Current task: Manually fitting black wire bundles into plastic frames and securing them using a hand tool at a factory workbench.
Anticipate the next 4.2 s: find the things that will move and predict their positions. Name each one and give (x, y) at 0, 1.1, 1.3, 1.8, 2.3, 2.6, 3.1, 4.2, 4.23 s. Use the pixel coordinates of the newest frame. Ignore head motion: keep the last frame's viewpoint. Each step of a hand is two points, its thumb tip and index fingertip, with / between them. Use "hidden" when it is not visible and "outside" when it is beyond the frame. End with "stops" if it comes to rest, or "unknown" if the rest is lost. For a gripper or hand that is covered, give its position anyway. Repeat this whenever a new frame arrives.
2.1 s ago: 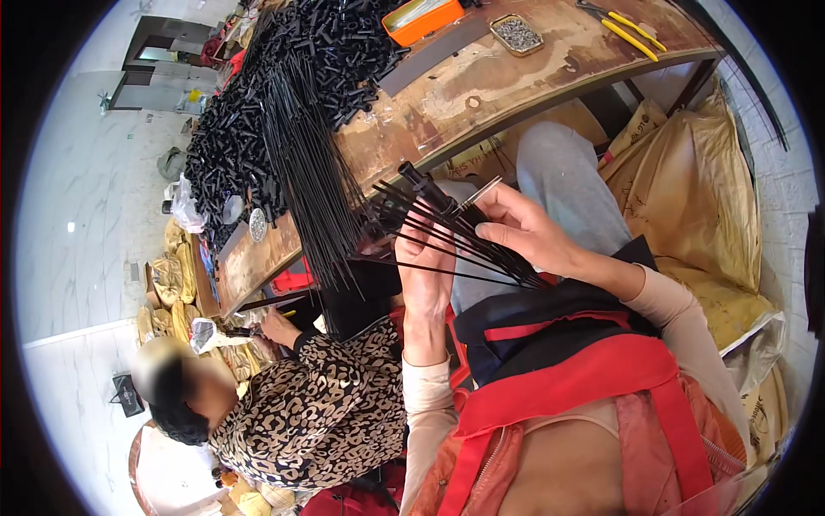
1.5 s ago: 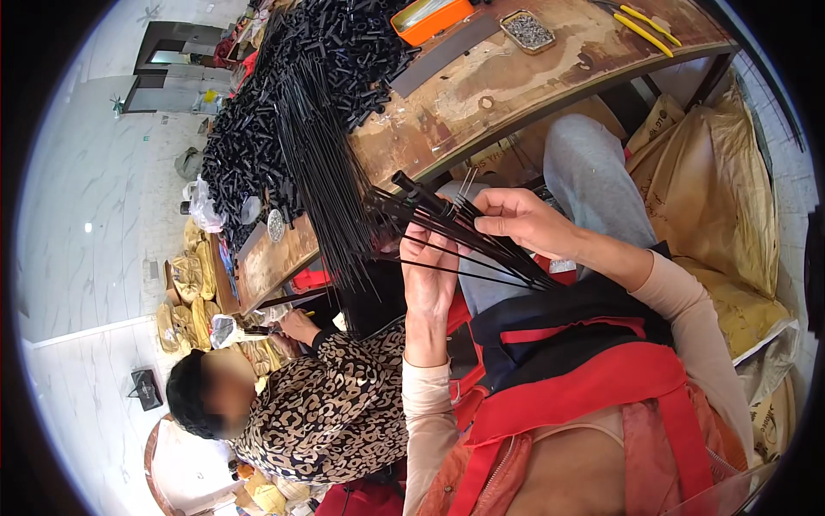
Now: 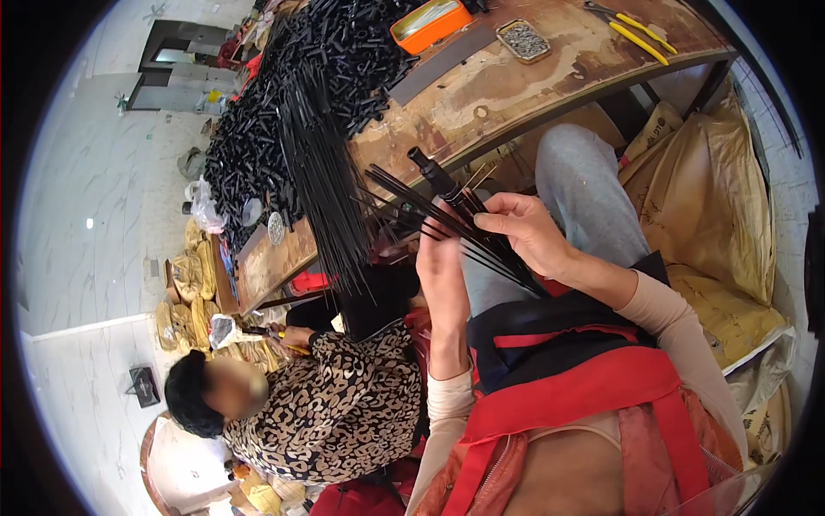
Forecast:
black rib bundle with plastic runner: (464, 224) (489, 231) (497, 239) (483, 225) (467, 223) stops
left hand: (453, 223)/(449, 207) (503, 232)/(484, 213) (507, 237)/(485, 213) (497, 226)/(482, 212) (477, 219)/(463, 206) (474, 217)/(466, 208) (466, 215)/(462, 198) (477, 213)/(472, 199) (479, 214)/(474, 199)
right hand: (481, 221)/(476, 218) (483, 207)/(440, 177) (480, 214)/(446, 188) (499, 180)/(465, 123) (492, 233)/(497, 227) (490, 225)/(494, 221) (485, 218)/(486, 219) stops

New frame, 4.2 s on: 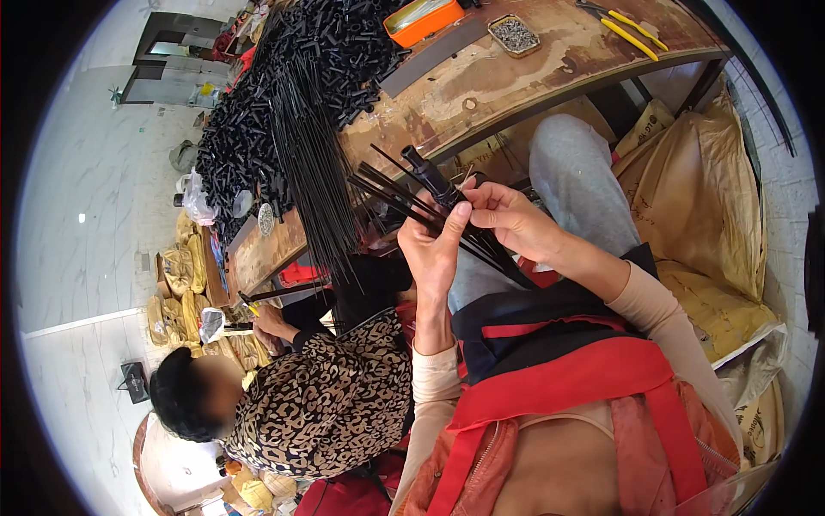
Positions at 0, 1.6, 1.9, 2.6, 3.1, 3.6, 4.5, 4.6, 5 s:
black rib bundle with plastic runner: (454, 214) (452, 217) (449, 220) (446, 221) (449, 225) (477, 198) (477, 215) (480, 220) (483, 223)
yellow-handled pliers: (624, 27) (624, 27) (624, 27) (624, 27) (624, 27) (624, 27) (555, 220) (552, 222) (549, 222)
left hand: (468, 203)/(463, 190) (473, 211)/(475, 193) (472, 217)/(475, 200) (474, 221)/(477, 206) (472, 217)/(483, 208) (499, 197)/(511, 204) (502, 216)/(513, 194) (505, 226)/(516, 204) (517, 237)/(522, 204)
right hand: (473, 212)/(475, 204) (485, 223)/(485, 223) (478, 219)/(476, 222) (481, 229)/(474, 227) (477, 228)/(463, 242) (595, 110)/(593, 86) (568, 231)/(543, 207) (563, 233)/(538, 210) (562, 236)/(543, 203)

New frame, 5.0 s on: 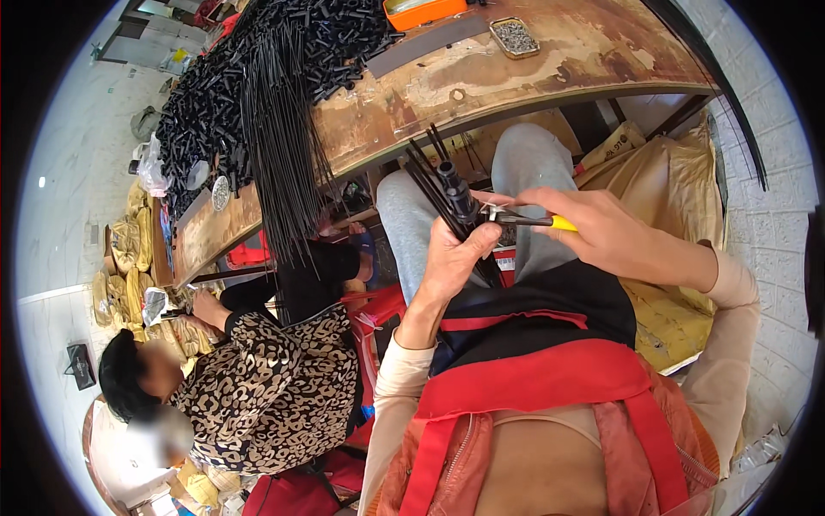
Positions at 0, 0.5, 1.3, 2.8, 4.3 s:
yellow-handled pliers: (531, 219) (535, 207) (538, 201) (526, 227) (521, 195)
left hand: (499, 230)/(504, 199) (504, 223)/(504, 188) (495, 218)/(506, 179) (480, 237)/(487, 221) (488, 218)/(475, 226)
right hand: (542, 234)/(528, 199) (570, 224)/(552, 185) (565, 229)/(553, 186) (526, 248)/(545, 235) (553, 195)/(513, 162)

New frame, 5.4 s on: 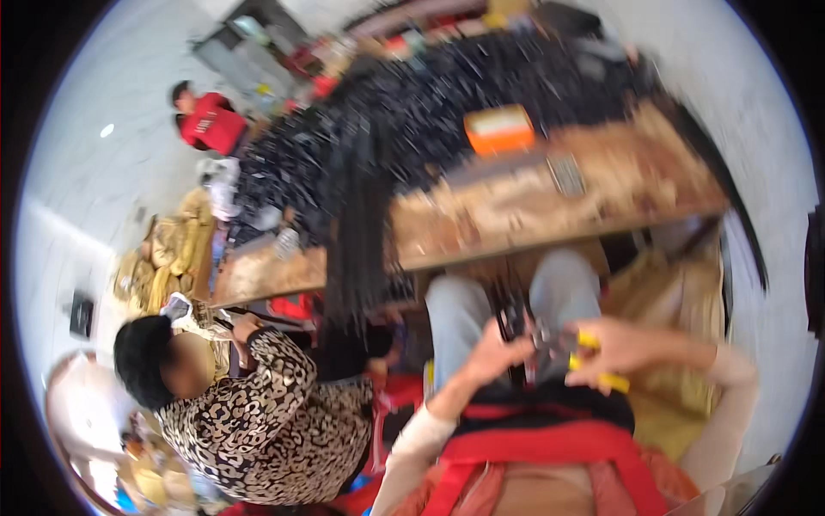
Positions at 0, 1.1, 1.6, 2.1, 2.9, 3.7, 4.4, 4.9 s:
black rib bundle with plastic runner: (514, 330) (504, 320) (507, 320) (501, 319) (490, 318) (488, 323) (490, 308) (513, 292)
yellow-handled pliers: (577, 353) (564, 339) (563, 345) (561, 341) (539, 343) (545, 346) (557, 303) (558, 178)
left hand: (534, 341)/(522, 332) (526, 314)/(534, 286) (485, 285)/(535, 290) (485, 285)/(526, 290) (466, 299)/(513, 315) (460, 298)/(500, 322) (467, 285)/(506, 295) (504, 274)/(534, 285)
right hand: (575, 382)/(569, 345) (566, 346)/(562, 317) (562, 366)/(554, 349) (563, 359)/(552, 340) (537, 357)/(543, 357) (546, 347)/(549, 378) (563, 302)/(567, 295) (581, 175)/(577, 171)

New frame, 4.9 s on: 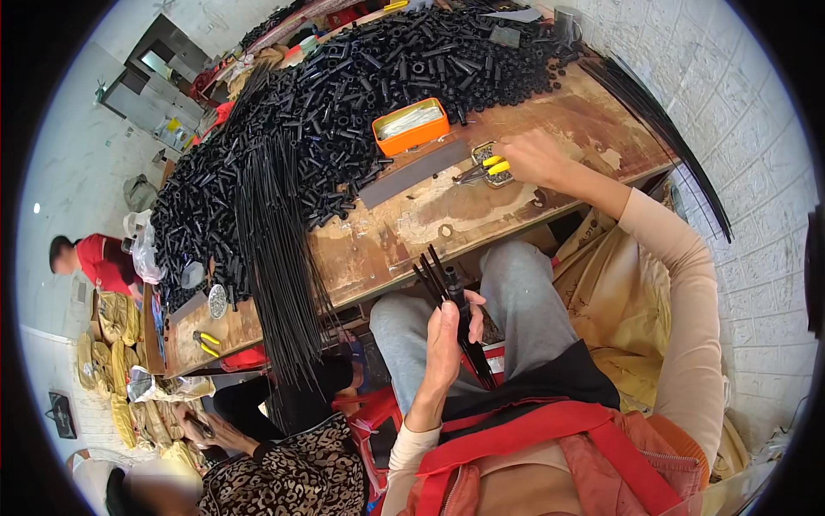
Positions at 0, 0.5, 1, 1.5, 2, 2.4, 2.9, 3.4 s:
black rib bundle with plastic runner: (460, 316) (456, 349) (458, 350) (461, 350) (463, 349) (455, 340) (467, 347) (455, 349)
yellow-handled pliers: (485, 168) (509, 139) (523, 304) (524, 301) (518, 296) (490, 278) (528, 343) (521, 342)
left hand: (446, 302)/(481, 301) (437, 336)/(477, 327) (429, 344)/(468, 311) (437, 348)/(477, 316) (446, 344)/(478, 304) (425, 328)/(469, 290) (440, 337)/(484, 331) (432, 341)/(480, 336)
right hand: (510, 160)/(505, 156) (493, 154)/(488, 160) (490, 349)/(488, 342) (488, 347)/(489, 337) (485, 338)/(488, 326) (484, 322)/(487, 316) (534, 354)/(524, 340) (528, 361)/(529, 356)

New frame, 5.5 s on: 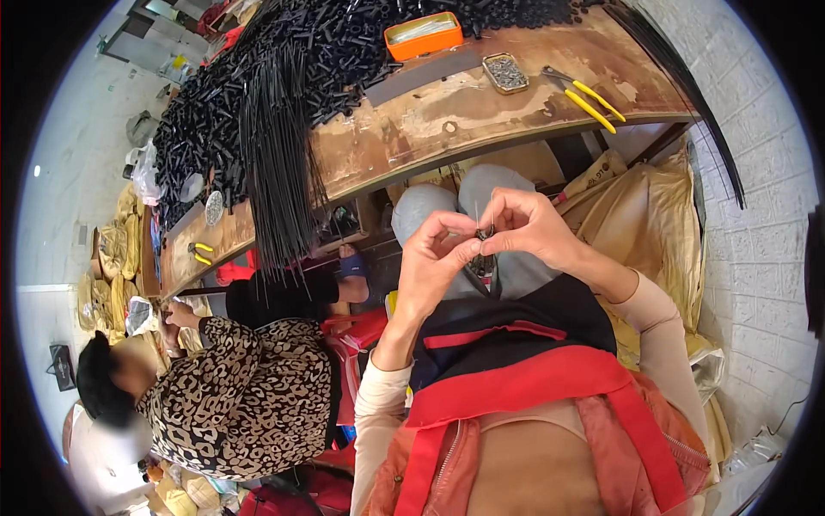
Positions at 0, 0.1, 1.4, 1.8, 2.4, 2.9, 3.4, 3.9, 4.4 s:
black rib bundle with plastic runner: (483, 261) (479, 261) (483, 226) (468, 185) (494, 202) (506, 242) (508, 254) (507, 253) (518, 252)
small black plastic cap: hidden hidden hidden hidden (507, 112) (530, 161) (540, 194) (535, 193) (550, 199)
left hand: (477, 242)/(473, 227) (475, 244)/(471, 233) (474, 214)/(477, 199) (456, 165)/(455, 158) (520, 191)/(517, 138) (527, 221)/(532, 170) (529, 232)/(536, 198) (529, 232)/(534, 197) (525, 219)/(531, 200)
right hand: (485, 250)/(488, 232) (482, 252)/(489, 234) (500, 171)/(495, 163) (518, 30)/(517, 22) (520, 116)/(501, 105) (548, 156)/(531, 147) (560, 191)/(558, 188) (556, 196)/(557, 191) (561, 225)/(574, 198)

